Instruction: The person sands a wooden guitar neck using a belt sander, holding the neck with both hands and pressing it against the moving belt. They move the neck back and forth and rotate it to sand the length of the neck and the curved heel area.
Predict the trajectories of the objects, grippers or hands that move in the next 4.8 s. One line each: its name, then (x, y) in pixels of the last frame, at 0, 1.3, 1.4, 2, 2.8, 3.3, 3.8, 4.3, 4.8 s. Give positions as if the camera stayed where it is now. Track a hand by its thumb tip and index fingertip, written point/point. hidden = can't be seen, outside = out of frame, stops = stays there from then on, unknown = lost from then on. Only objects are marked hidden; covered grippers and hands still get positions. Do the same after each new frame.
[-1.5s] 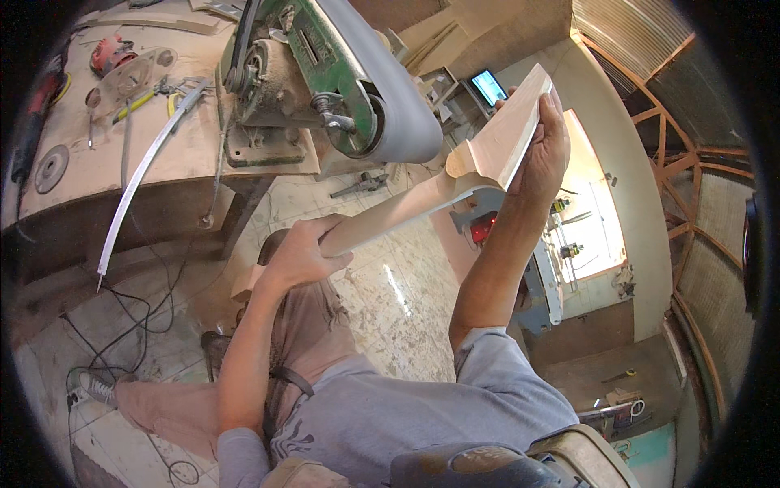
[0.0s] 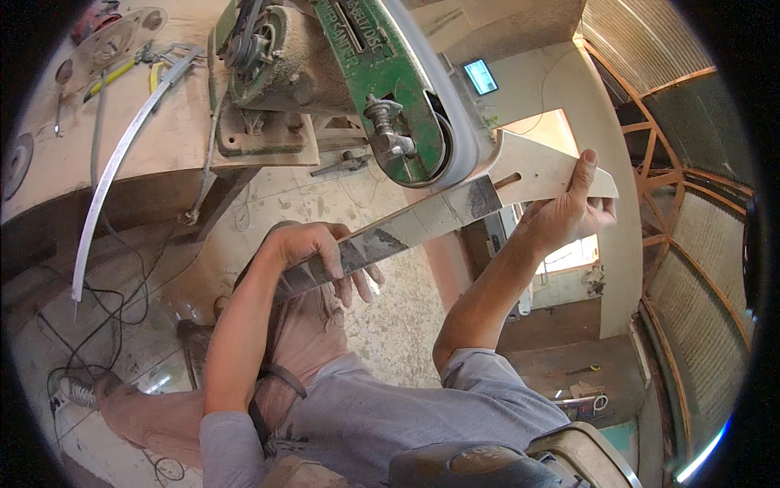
wooden guitar neck: (420, 222) (413, 255) (408, 247) (401, 208) (415, 205) (426, 207) (419, 216) (409, 220) (420, 243)
left hand: (333, 272)/(374, 273) (334, 290)/(332, 264) (325, 277)/(325, 248) (328, 228)/(331, 215) (339, 241)/(352, 224) (349, 256)/(371, 252) (338, 270)/(364, 254) (334, 269)/(363, 269) (346, 274)/(347, 248)
right hand: (588, 151)/(599, 174) (552, 167)/(543, 138) (559, 160)/(550, 129) (582, 126)/(577, 104) (590, 122)/(590, 111) (601, 138)/(601, 140) (591, 148)/(600, 164) (582, 150)/(603, 167) (543, 186)/(535, 161)

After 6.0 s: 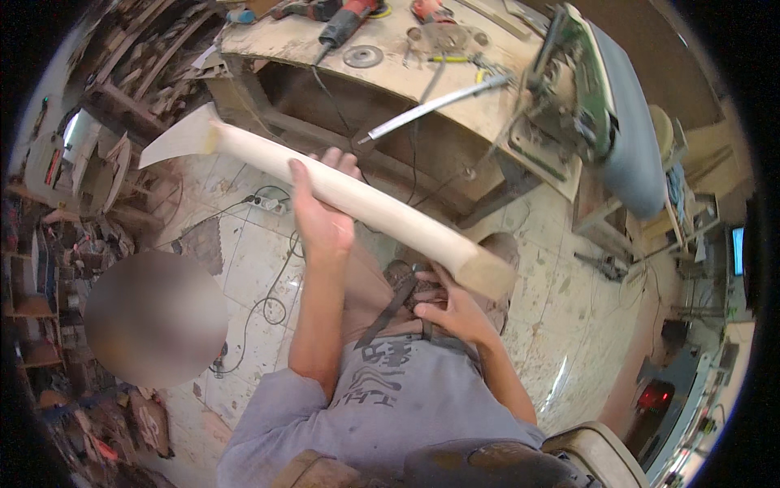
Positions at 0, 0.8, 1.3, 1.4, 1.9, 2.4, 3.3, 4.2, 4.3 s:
wooden guitar neck: (341, 192) (336, 168) (357, 159) (358, 159) (373, 139) (462, 28) (602, 106) stops
left hand: (287, 165)/(314, 156) (301, 159)/(338, 143) (326, 145)/(358, 127) (328, 144)/(364, 127) (345, 137)/(385, 123) (441, 81)/(460, 87) (529, 69)/(548, 55) (519, 56)/(566, 36) (520, 56)/(569, 37)
right hand: (417, 308)/(426, 266) (444, 285)/(455, 256) (431, 309)/(428, 290) (432, 310)/(427, 291) (431, 298)/(434, 271) (496, 302)/(517, 250) (660, 213)/(658, 179) (651, 187)/(673, 165) (653, 187)/(676, 166)

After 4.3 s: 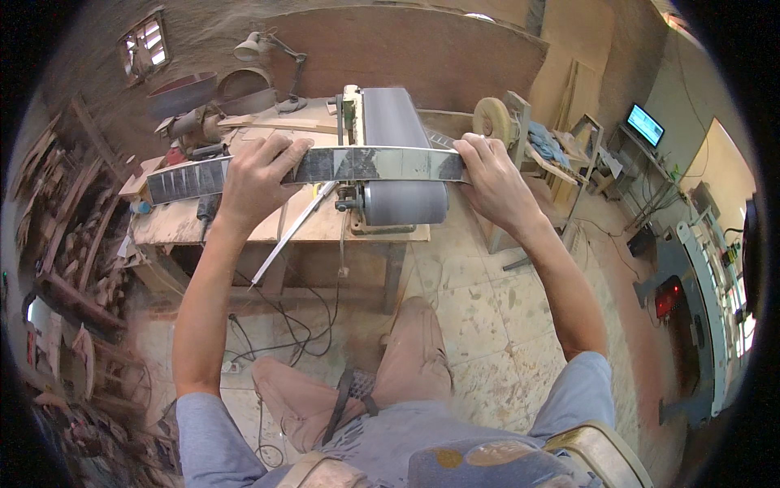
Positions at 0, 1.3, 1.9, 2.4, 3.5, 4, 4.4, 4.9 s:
wooden guitar neck: (366, 163) (361, 167) (378, 165) (380, 166) (424, 166) (447, 166) stops
left hand: (297, 177)/(310, 142) (314, 185)/(322, 149) (270, 145)/(255, 160) (261, 151)/(256, 154) (314, 160)/(315, 152) (339, 165)/(335, 149) (344, 174)/(333, 157) (295, 152)/(292, 148)
right hand: (461, 179)/(460, 146) (482, 189)/(471, 153) (507, 189)/(498, 154) (504, 199)/(492, 162) (567, 197)/(554, 167) (574, 191)/(566, 163) (576, 193)/(567, 168) (552, 184)/(557, 161)

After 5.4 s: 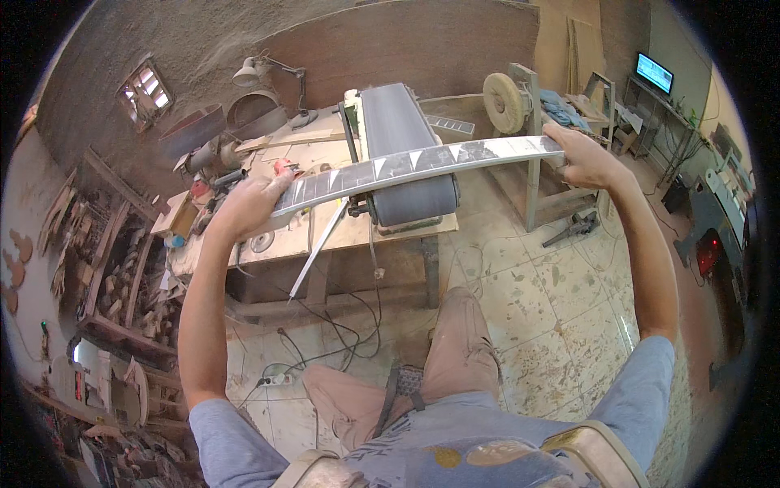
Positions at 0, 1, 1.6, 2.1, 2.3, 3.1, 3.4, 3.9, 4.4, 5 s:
wooden guitar neck: (427, 161) (410, 170) (272, 280) (235, 227) (236, 221) (238, 212) (222, 203) (223, 184) (232, 176) (252, 192)
left hand: (280, 191)/(288, 176) (258, 187)/(263, 212) (177, 257)/(209, 221) (212, 193)/(223, 185) (218, 187)/(229, 181) (210, 166)/(229, 154) (188, 160)/(212, 143) (204, 141)/(212, 132) (206, 118)/(216, 117) (226, 115)/(223, 101)
right hand: (566, 167)/(554, 147) (590, 183)/(567, 160) (358, 345)/(359, 342) (250, 284)/(238, 294) (253, 281)/(238, 279) (279, 284)/(258, 271) (325, 236)/(257, 294) (322, 290)/(256, 324) (348, 313)/(280, 322) (348, 315)/(330, 287)

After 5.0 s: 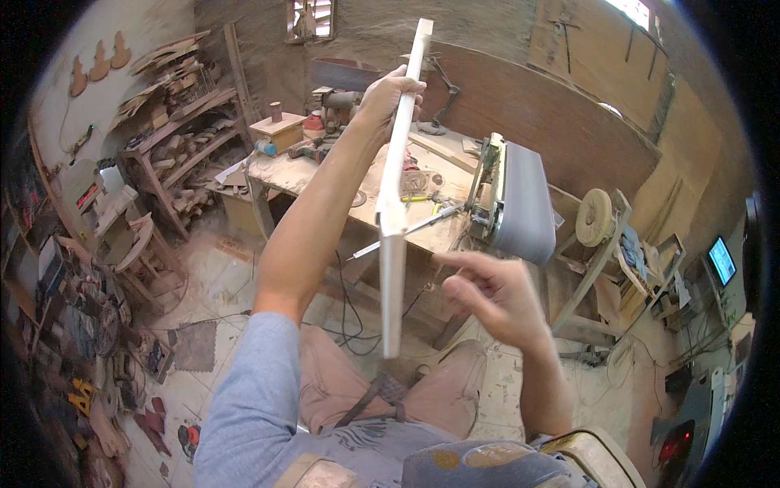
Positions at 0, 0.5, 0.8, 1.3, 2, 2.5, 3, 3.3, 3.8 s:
wooden guitar neck: (397, 152) (451, 200) (513, 214) (530, 213) (540, 216) (537, 217) (532, 214) (530, 225) (544, 218)
left hand: (422, 83)/(422, 70) (519, 198)/(543, 166) (478, 167)/(458, 186) (473, 185)/(461, 183) (470, 181)/(458, 182) (470, 185)/(454, 187) (460, 175)/(446, 177) (457, 183)/(441, 201) (482, 181)/(467, 181)
right hand: (451, 284)/(442, 257) (572, 181)/(564, 157) (598, 246)/(604, 238) (605, 258)/(609, 242) (623, 264)/(623, 237) (639, 285)/(637, 254) (634, 278)/(641, 254) (641, 296)/(636, 273) (648, 271)/(652, 252)

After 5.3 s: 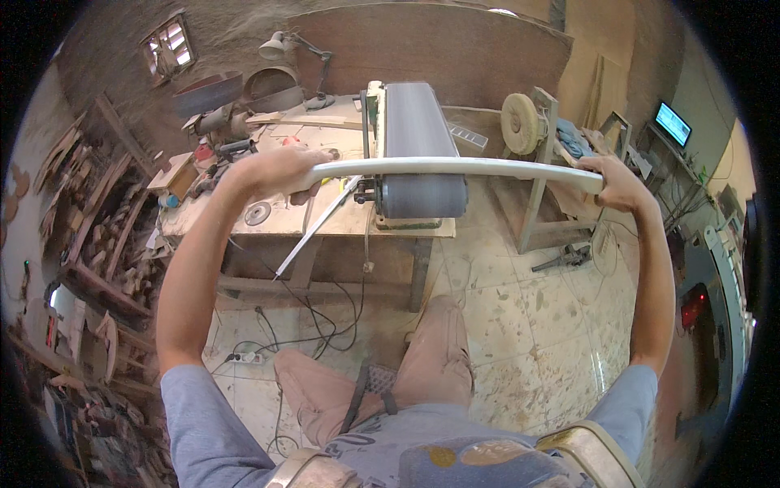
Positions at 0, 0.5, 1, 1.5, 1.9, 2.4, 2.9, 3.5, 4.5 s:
wooden guitar neck: (427, 166) (422, 154) (405, 200) (303, 236) (272, 259) (260, 232) (253, 220) (251, 208) (276, 301)
left hand: (328, 161)/(318, 182) (318, 149)/(305, 152) (284, 193)/(285, 208) (139, 281)/(161, 268) (235, 224)/(248, 218) (236, 196)/(247, 192) (207, 204)/(242, 173) (205, 191)/(235, 161) (217, 259)/(230, 254)
right hand: (599, 201)/(582, 172) (587, 163)/(589, 143) (604, 237)/(584, 207) (430, 353)/(426, 339) (363, 353)/(350, 330) (345, 320)/(315, 287) (332, 331)/(305, 279) (334, 323)/(299, 273) (380, 382)/(359, 372)

